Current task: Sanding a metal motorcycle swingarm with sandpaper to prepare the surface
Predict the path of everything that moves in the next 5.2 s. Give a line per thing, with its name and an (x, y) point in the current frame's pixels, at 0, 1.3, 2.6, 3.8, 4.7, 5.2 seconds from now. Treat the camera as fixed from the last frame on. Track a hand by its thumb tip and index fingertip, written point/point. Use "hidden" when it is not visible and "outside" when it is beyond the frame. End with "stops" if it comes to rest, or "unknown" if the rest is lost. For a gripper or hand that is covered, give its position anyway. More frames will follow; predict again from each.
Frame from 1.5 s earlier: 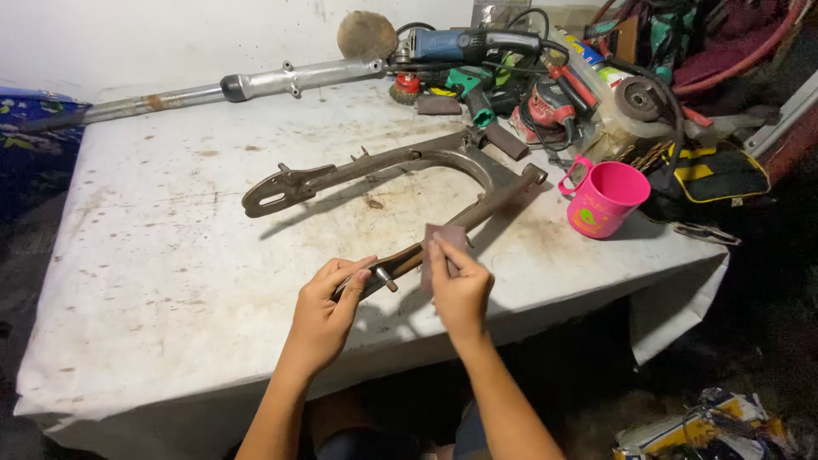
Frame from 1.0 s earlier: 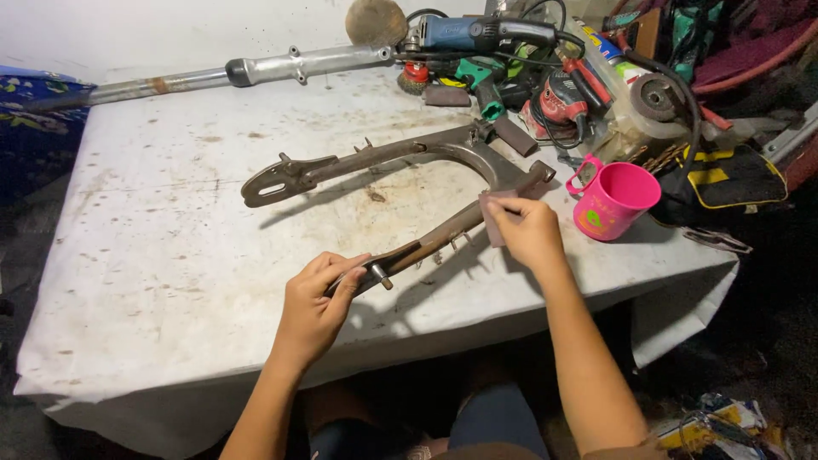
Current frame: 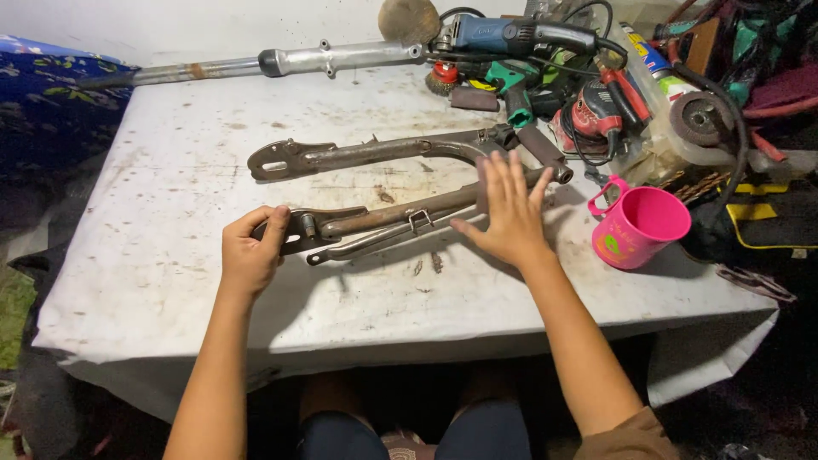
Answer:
folded brown sandpaper sheet: (489, 183) (507, 186) (494, 190) (469, 186) (478, 161) (476, 169)
left hand: (286, 207)/(292, 228) (305, 193)/(310, 202) (304, 191)/(309, 204) (305, 196)/(311, 206) (305, 196)/(309, 206) (304, 192)/(304, 217)
right hand: (451, 224)/(485, 159) (473, 221)/(518, 164) (498, 218)/(495, 166) (466, 173)/(475, 161) (485, 128)/(499, 158) (482, 145)/(494, 174)

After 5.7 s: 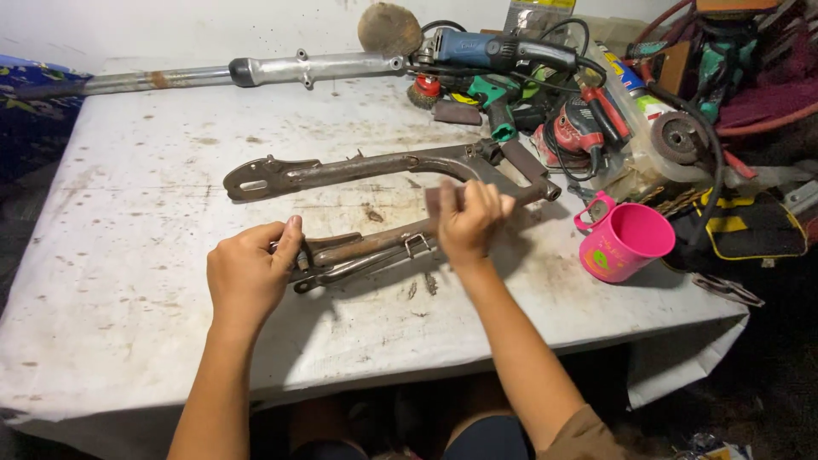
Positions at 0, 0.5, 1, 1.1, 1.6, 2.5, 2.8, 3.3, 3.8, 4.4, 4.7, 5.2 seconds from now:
rusty metal motorcycle swingarm: (404, 234) (401, 233) (401, 236) (402, 234) (402, 237) (414, 252) stops
folded brown sandpaper sheet: (440, 204) (466, 206) (472, 196) (471, 187) (443, 195) (455, 201) (458, 200) (430, 213) (473, 202) (458, 210) (455, 209) (501, 190)
left hand: (296, 222)/(293, 251) (292, 222)/(283, 260) (294, 226)/(285, 266) (295, 222)/(285, 262) (292, 224)/(287, 263) (316, 246)/(301, 281) (316, 247)/(300, 280) (315, 248)/(303, 277) (308, 246)/(301, 270) (308, 247)/(301, 264) stops
right hand: (441, 183)/(456, 207) (490, 189)/(481, 205) (493, 171)/(492, 196) (489, 161)/(486, 192) (439, 164)/(459, 187) (459, 170)/(473, 197) (460, 170)/(472, 197) (423, 192)/(442, 217) (468, 177)/(487, 202) (451, 194)/(472, 211) (443, 194)/(467, 209) (494, 167)/(515, 186)

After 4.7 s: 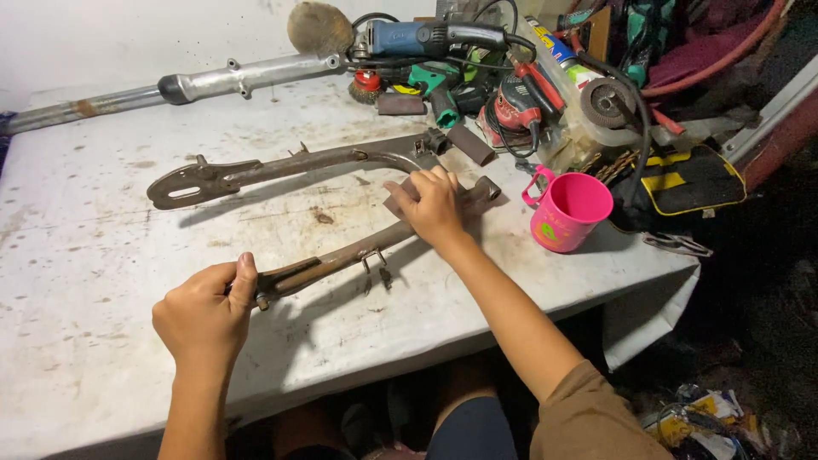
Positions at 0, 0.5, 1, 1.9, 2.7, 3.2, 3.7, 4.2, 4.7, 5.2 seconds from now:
rusty metal motorcycle swingarm: (363, 247) (363, 246) (365, 244) (363, 242) (347, 234) (345, 230) (323, 238) (352, 222) (356, 111) (368, 146)
folded brown sandpaper sheet: (401, 199) (447, 175) (428, 183) (449, 169) (441, 192) (416, 181) (345, 206) (445, 270) (449, 256) (429, 223)
left hand: (247, 258)/(247, 275) (247, 257)/(248, 273) (247, 257)/(250, 270) (244, 254)/(243, 289) (227, 237)/(227, 279) (228, 233)/(227, 271) (224, 237)/(224, 274) (237, 235)/(247, 270) (215, 125)/(240, 162) (200, 146)/(213, 132)
right hand: (386, 186)/(414, 198) (437, 153)/(461, 169) (417, 167)/(440, 181) (448, 148)/(467, 170) (440, 167)/(453, 188) (409, 159)/(431, 183) (323, 204)/(354, 204) (427, 234)/(424, 244) (436, 203)/(420, 213) (421, 168)/(388, 177)

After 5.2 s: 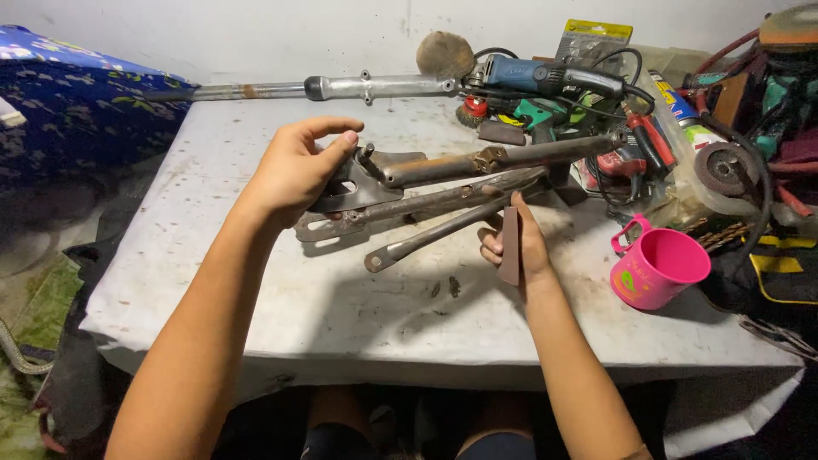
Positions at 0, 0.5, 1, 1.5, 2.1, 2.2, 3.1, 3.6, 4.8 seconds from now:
rusty metal motorcycle swingarm: (476, 164) (438, 144) (436, 143) (475, 170) (492, 179) (493, 176) (476, 163) (449, 146) (387, 177)
folded brown sandpaper sheet: (510, 245) (501, 232) (501, 228) (528, 271) (437, 257) (435, 268) (455, 274) (430, 265) (480, 229)
left hand: (353, 137)/(362, 128) (313, 125)/(318, 124) (300, 258)/(321, 259) (387, 326)/(358, 285) (388, 325)/(360, 286) (392, 325)/(360, 288) (384, 320)/(357, 288) (381, 311)/(355, 287) (365, 315)/(363, 299)
right hand: (515, 194)/(481, 195) (501, 179)/(482, 192) (500, 167)/(475, 187) (534, 208)/(511, 227) (428, 269)/(445, 258) (430, 277)/(440, 265) (415, 304)/(430, 267) (401, 311)/(425, 264) (464, 265)/(467, 231)

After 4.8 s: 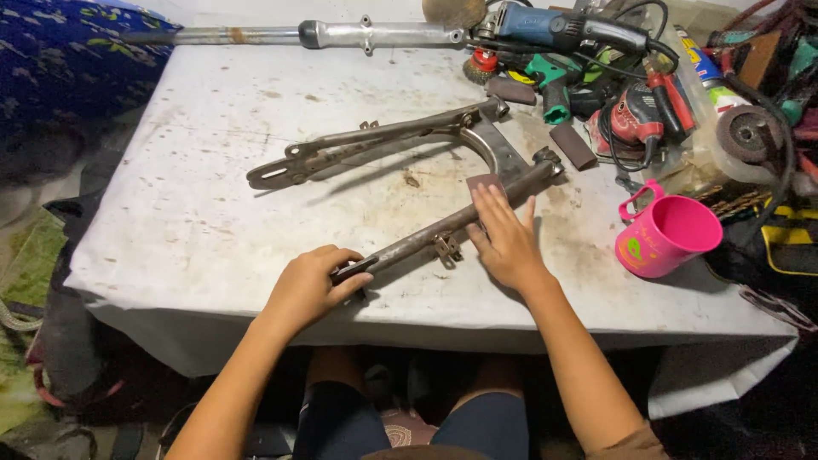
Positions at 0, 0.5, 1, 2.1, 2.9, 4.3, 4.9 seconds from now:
rusty metal motorcycle swingarm: (390, 130) (392, 128) (387, 129) (373, 133) (390, 140) (418, 122) (427, 112)
folded brown sandpaper sheet: (486, 190) (446, 212) (457, 214) (399, 246) (477, 222) (434, 146) (410, 177)
left hand: (364, 276)/(362, 260) (383, 273)/(369, 261) (373, 252)/(366, 250) (345, 224)/(357, 243) (328, 175)/(329, 191) (362, 126)/(371, 125) (356, 123)/(369, 125)
right hand: (468, 228)/(472, 192) (436, 262)/(433, 221) (450, 233)/(450, 204) (342, 302)/(381, 254) (501, 259)/(508, 238) (418, 168)/(419, 111) (403, 181)/(384, 143)

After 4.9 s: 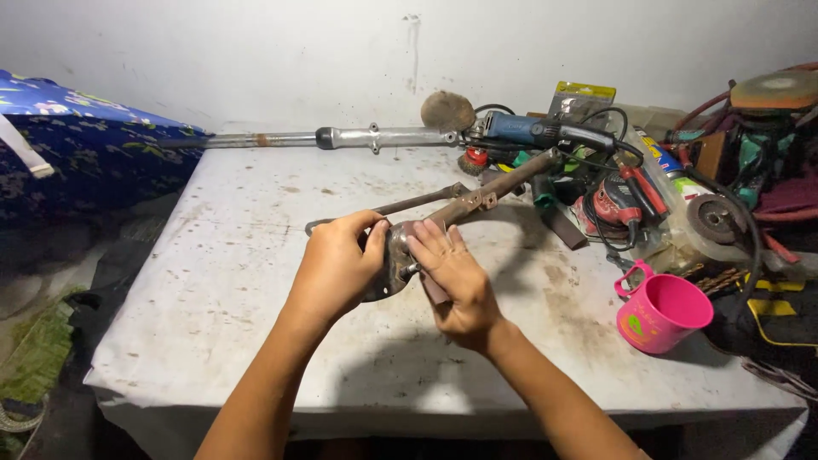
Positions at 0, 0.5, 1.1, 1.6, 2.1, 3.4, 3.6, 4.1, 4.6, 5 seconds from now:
rusty metal motorcycle swingarm: (441, 215) (435, 221) (436, 233) (438, 240) (432, 230) (445, 234) (440, 241) (438, 243) (440, 240) (456, 225)
folded brown sandpaper sheet: (428, 271) (433, 274) (469, 253) (475, 270) (455, 243) (464, 225) (468, 236) (461, 234) (468, 237) (432, 245)
left hand: (380, 226)/(390, 226) (390, 236)/(398, 236) (397, 248)/(402, 249) (414, 273)/(417, 274) (388, 223)/(393, 222) (396, 219)/(402, 220) (391, 214)/(396, 213) stops
right hand: (422, 275)/(405, 243) (429, 290)/(410, 245) (472, 266)/(446, 228) (479, 286)/(457, 249) (456, 250)/(442, 216) (467, 236)/(448, 207) (464, 244)/(448, 221) (463, 242)/(442, 215) (471, 241)/(447, 217) (436, 257)/(413, 225)

